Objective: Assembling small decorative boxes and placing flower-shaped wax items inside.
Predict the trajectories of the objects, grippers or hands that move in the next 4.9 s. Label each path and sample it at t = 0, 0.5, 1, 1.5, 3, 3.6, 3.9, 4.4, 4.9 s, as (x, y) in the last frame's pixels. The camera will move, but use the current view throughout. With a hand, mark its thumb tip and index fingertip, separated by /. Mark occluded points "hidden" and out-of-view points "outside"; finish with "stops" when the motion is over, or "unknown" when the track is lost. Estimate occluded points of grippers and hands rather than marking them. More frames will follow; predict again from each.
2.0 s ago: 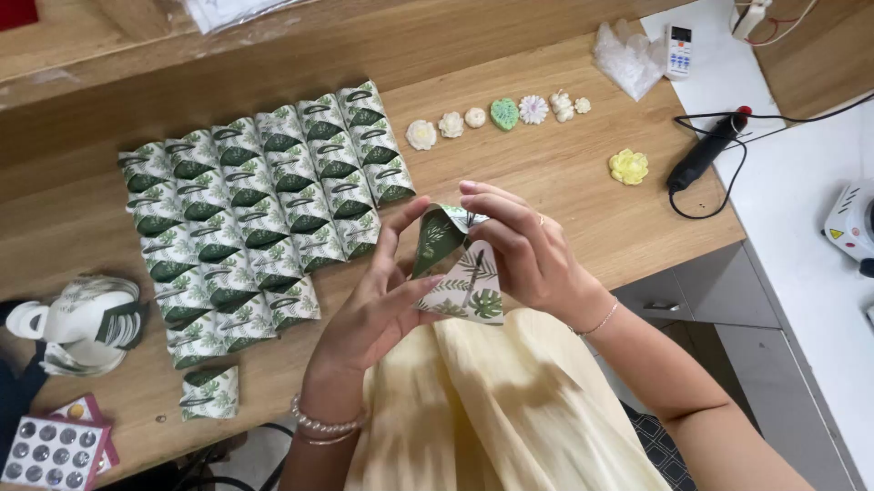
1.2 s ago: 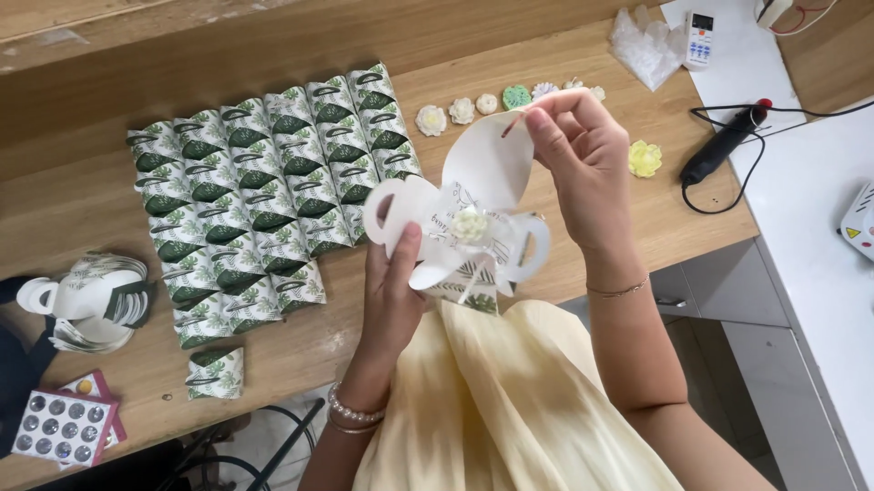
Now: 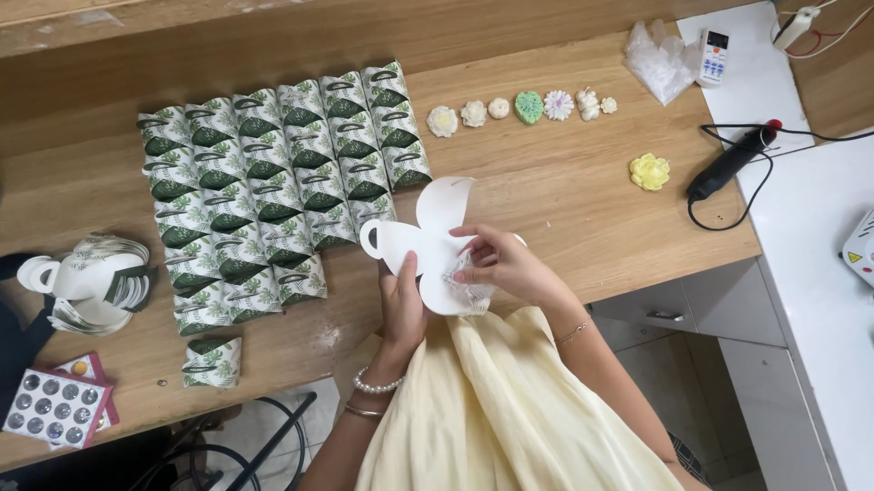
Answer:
leaf-print paper box with petal flaps: (432, 250) (433, 261) (405, 267) (374, 276) stops
printed clear plastic pouch: (468, 277) (511, 235) (513, 185) (479, 240) (449, 215) (465, 240) (460, 236) (459, 208) (446, 214)
small cream wax flower: hidden (513, 230) (523, 174) (487, 233) hidden hidden hidden (442, 186) (419, 201)
left hand: (408, 257)/(423, 248) (402, 257)/(400, 241) (389, 261)/(357, 222) (509, 263)/(477, 202) (473, 229)/(464, 220) (484, 251)/(478, 223) (461, 240)/(460, 223) (388, 178)/(499, 168) (398, 190)/(416, 153)
right hand: (457, 275)/(449, 236) (522, 219)/(515, 218) (542, 168)/(538, 162) (506, 247)/(489, 224) (490, 228)/(500, 183) (515, 216)/(507, 212) (548, 188)/(527, 196) (478, 263)/(464, 253) (495, 232)/(505, 226)

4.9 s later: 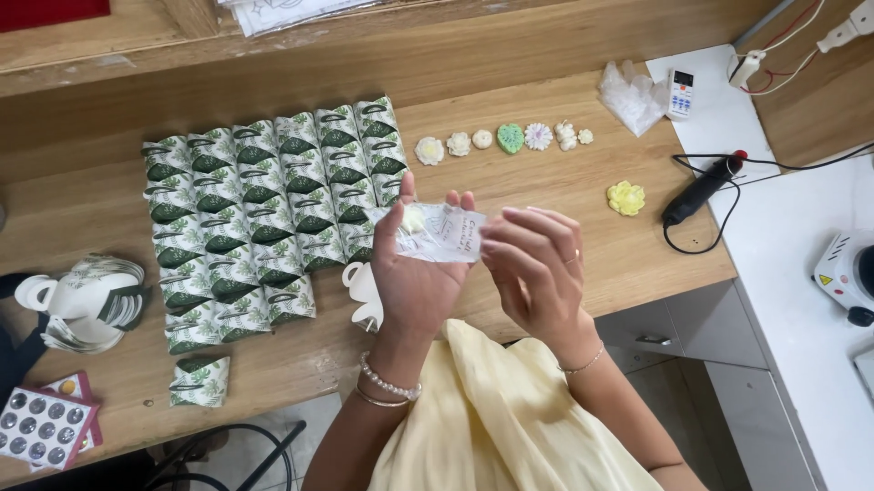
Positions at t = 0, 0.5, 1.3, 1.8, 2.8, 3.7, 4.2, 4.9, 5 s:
printed clear plastic pouch: (437, 232) (421, 216) (421, 256) (470, 277) (542, 243) (411, 224) (411, 276) (413, 283) (414, 284)
small cream wax flower: (412, 218) (381, 203) (387, 254) (448, 277) (521, 244) (530, 199) (540, 189) (553, 195) (554, 195)
left hand: (393, 210)/(410, 177) (375, 209)/(365, 147) (347, 295)/(352, 199) (433, 317)/(406, 233) (499, 236)/(495, 200) (374, 229)/(364, 199) (377, 278)/(370, 254) (374, 285)/(373, 260) (377, 286)/(375, 260)
right hand: (483, 247)/(492, 240) (473, 260)/(473, 243) (484, 281)/(469, 279) (502, 309)/(497, 286) (514, 271)/(512, 224) (566, 190)/(517, 180) (567, 185)/(528, 170) (582, 194)/(555, 171) (577, 201)/(553, 171)

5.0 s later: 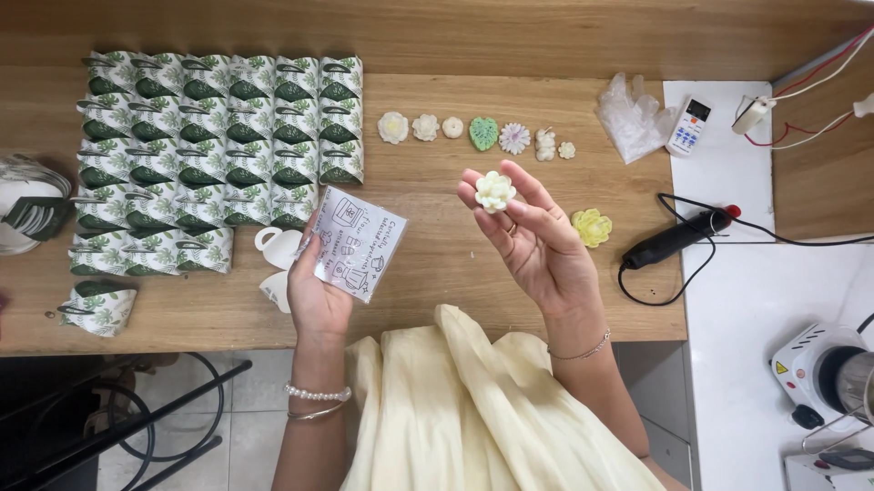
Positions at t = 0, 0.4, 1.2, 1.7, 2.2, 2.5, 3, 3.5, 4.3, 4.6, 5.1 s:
printed clear plastic pouch: (355, 244) (357, 244) (358, 247) (359, 245) (359, 245) (360, 245) (362, 243) (319, 277) (251, 324) (250, 320) (311, 306)
small cream wax flower: (494, 191) (498, 191) (498, 188) (509, 195) (505, 196) (508, 178) (520, 182) (479, 184) (397, 154) stops
left hand: (313, 236)/(321, 210) (314, 237)/(322, 211) (314, 239)/(322, 213) (316, 238)/(323, 213) (317, 237)/(324, 211) (317, 236)/(324, 210) (321, 235)/(327, 210) (276, 273)/(280, 247) (206, 328)/(210, 299) (205, 324)/(212, 295) (274, 297)/(284, 272)
right hand: (515, 204)/(503, 163) (505, 215)/(499, 166) (520, 176)/(493, 157) (509, 185)/(509, 174) (516, 181)/(489, 168) (554, 169)/(514, 139) (529, 205)/(514, 155) (467, 198)/(478, 170) (391, 169)/(402, 153) (390, 169)/(404, 151) (587, 175)/(609, 152)

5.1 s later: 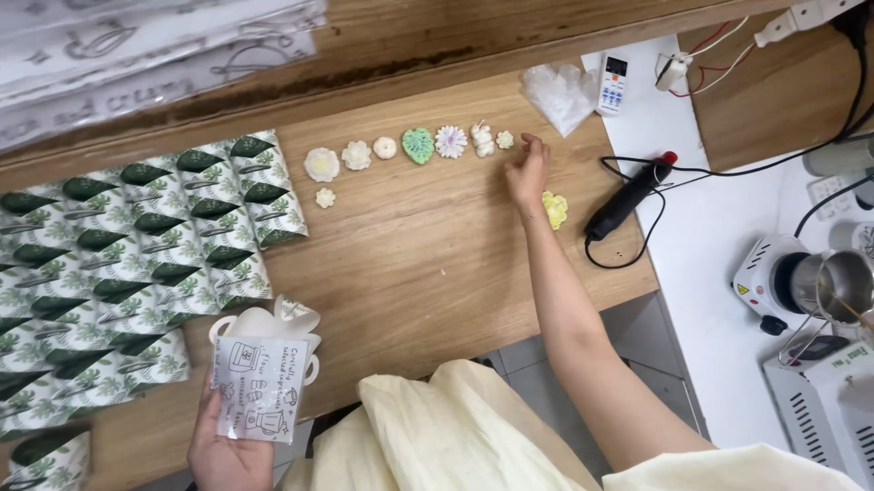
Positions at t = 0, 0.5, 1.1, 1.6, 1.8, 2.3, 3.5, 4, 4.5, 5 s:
printed clear plastic pouch: (259, 389) (285, 378) (250, 432) (256, 421) (253, 406) (274, 339) (240, 461) outside outside outside
small cream wax flower: (505, 139) (504, 139) (329, 191) (329, 188) (329, 176) stops
left hand: (214, 395)/(218, 362) (239, 384)/(244, 349) (202, 455)/(199, 420) (206, 441)/(206, 408) (206, 421)/(198, 389) (232, 354)/(220, 322) (212, 432)/(215, 416) unknown
right hand: (509, 163)/(524, 135) (488, 152)/(503, 136) (332, 204)/(331, 179) (332, 201)/(329, 174) (342, 201)/(340, 174) (299, 330)/(294, 313) (283, 429)/(285, 413) outside outside outside

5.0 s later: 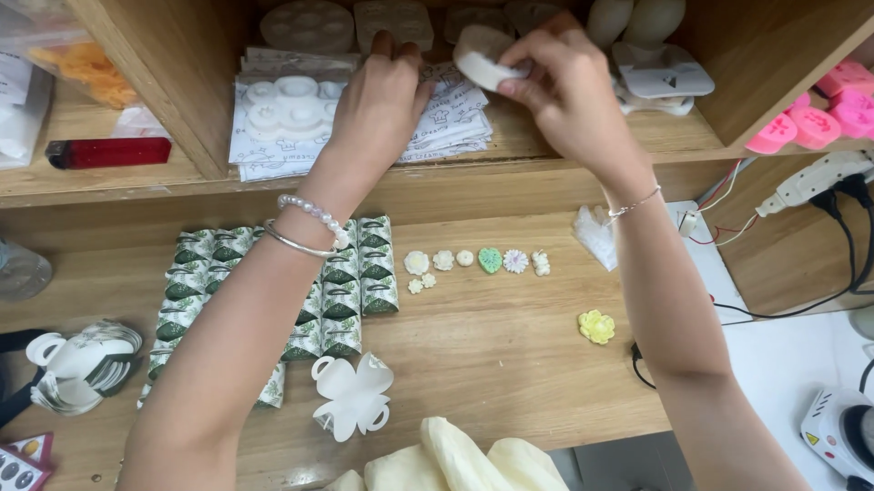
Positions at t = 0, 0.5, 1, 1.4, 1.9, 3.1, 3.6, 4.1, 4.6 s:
leaf-print paper box with petal flaps: (352, 396) (352, 396) (352, 396) (352, 396) (352, 396) (251, 428) outside (91, 486) (51, 488)
printed clear plastic pouch: (444, 116) (424, 91) stops
round white silicone mold: (489, 59) (403, 141) hidden hidden hidden hidden hidden hidden hidden
folded leaf-print gift box: outside outside outside outside (130, 482) (295, 459) stops
pair of pink nail-art boxes: (25, 465) (25, 465) (25, 465) (25, 465) (25, 465) (25, 465) (25, 465) (25, 465) outside
left hand: (430, 88)/(416, 69) (411, 77)/(418, 83) (418, 418)/(399, 419) outside/(222, 477) (181, 489)/(114, 465) (265, 464)/(213, 448) outside outside/(99, 482) outside
right hand: (506, 82)/(515, 55) (504, 111)/(500, 91) unknown

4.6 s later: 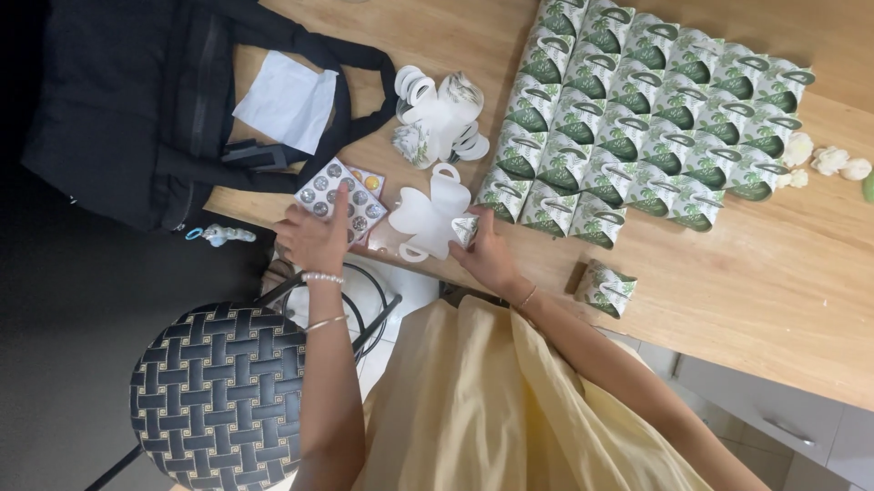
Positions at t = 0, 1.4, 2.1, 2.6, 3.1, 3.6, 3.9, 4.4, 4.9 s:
leaf-print paper box with petal flaps: (433, 218) (751, 205) stops
pair of pink nail-art boxes: (341, 202) (379, 119) hidden hidden outside outside hidden hidden hidden
stack of unfolded paper boxes: (440, 117) (440, 117) (440, 117) (440, 117) (440, 117) (440, 117) (440, 117) (449, 91) (470, 36)
left hand: (349, 195)/(305, 207) (347, 140)/(344, 111) outside unknown
right hand: (452, 244)/(472, 211) (570, 254)/(585, 189) unknown

